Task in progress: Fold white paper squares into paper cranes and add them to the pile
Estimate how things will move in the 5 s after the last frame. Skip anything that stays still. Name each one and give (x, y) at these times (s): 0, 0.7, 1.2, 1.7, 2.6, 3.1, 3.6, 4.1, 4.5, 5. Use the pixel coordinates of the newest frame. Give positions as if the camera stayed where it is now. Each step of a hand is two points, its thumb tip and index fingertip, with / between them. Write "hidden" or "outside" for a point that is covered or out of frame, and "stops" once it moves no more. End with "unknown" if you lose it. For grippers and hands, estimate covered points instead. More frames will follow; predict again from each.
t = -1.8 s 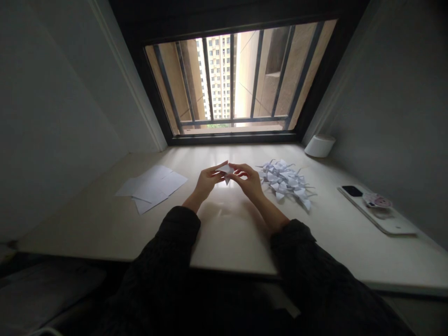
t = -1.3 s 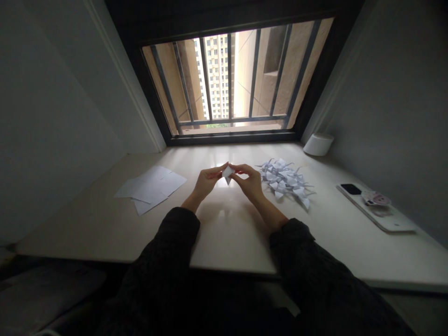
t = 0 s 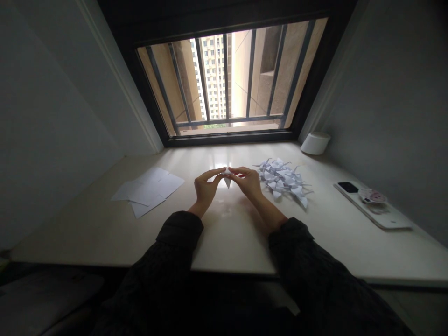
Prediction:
left hand: (226, 174)/(225, 169) (227, 175)/(226, 169) (226, 175)/(226, 171) (226, 176)/(225, 171) (228, 177)/(220, 160) (224, 173)/(223, 166) (224, 173)/(225, 168) stops

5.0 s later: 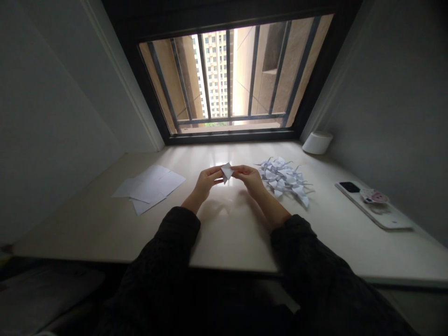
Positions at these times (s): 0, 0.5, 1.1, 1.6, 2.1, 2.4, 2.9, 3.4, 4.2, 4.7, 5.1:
right hand: (230, 173)/(231, 169) (230, 175)/(229, 169) (229, 176)/(229, 172) (231, 170)/(230, 169) (229, 173)/(230, 169) (230, 172)/(228, 170) (229, 171)/(228, 170) (229, 171)/(229, 175) (227, 173)/(226, 175) stops

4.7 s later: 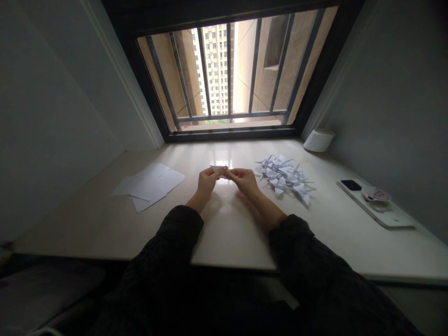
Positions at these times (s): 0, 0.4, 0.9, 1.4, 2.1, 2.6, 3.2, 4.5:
left hand: (227, 168)/(226, 169) (223, 165)/(224, 166) (219, 164)/(221, 162) (217, 164)/(219, 162) (221, 164)/(225, 163) (216, 161)/(219, 162) (214, 160)/(220, 164) (212, 160)/(213, 159)

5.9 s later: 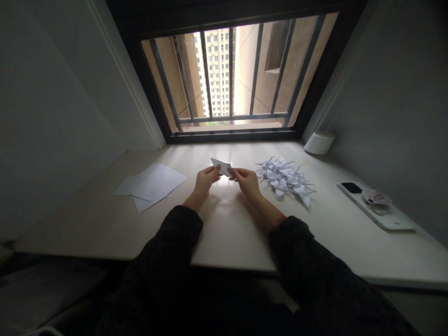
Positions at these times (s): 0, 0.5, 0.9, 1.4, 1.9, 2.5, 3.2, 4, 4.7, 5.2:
white folded paper crane: (222, 167) (223, 168) (223, 168) (223, 168) (227, 167) (227, 166) (222, 165) (226, 168) (232, 173) (229, 172)
left hand: (222, 165)/(223, 167) (223, 166)/(223, 169) (221, 164)/(222, 167) (222, 165)/(223, 167) (230, 172)/(228, 158) (229, 171)/(227, 159) (220, 164)/(220, 156) (225, 167)/(226, 161) (234, 176)/(236, 171) (234, 178)/(234, 165)
right hand: (230, 169)/(228, 170) (227, 172)/(227, 173) (225, 175)/(227, 172) (228, 172)/(231, 175) (230, 171)/(231, 175) (232, 169)/(232, 171) (230, 173)/(230, 165) (231, 174)/(227, 163) (235, 173)/(231, 167) (238, 171)/(235, 171)

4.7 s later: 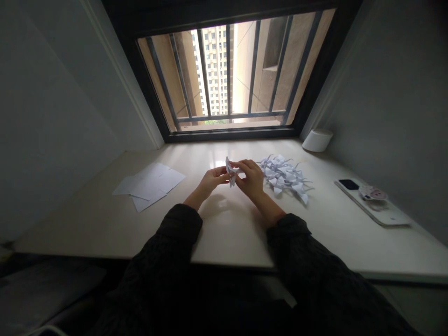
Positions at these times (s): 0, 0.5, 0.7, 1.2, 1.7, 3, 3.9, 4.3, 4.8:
white folded paper crane: (230, 172) (228, 171) (227, 171) (221, 169) (220, 167) (221, 168) (222, 170) (222, 170) (222, 165)
left hand: (232, 175)/(234, 170) (232, 176)/(232, 164) (231, 176)/(231, 163) (225, 174)/(226, 163) (223, 171)/(223, 162) (226, 172)/(219, 155) (225, 173)/(223, 164) (222, 170)/(220, 163) (222, 168)/(221, 157)

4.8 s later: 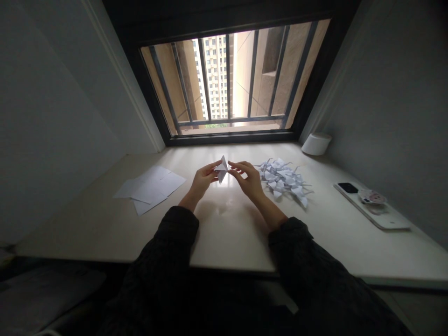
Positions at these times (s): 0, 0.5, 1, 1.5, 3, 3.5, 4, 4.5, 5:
left hand: (221, 172)/(221, 161) (225, 174)/(224, 162) (226, 176)/(227, 163) (227, 175)/(228, 167) (226, 170)/(228, 168) (225, 170)/(228, 170) (224, 171)/(227, 169) (225, 172)/(227, 169) (225, 173)/(223, 167)

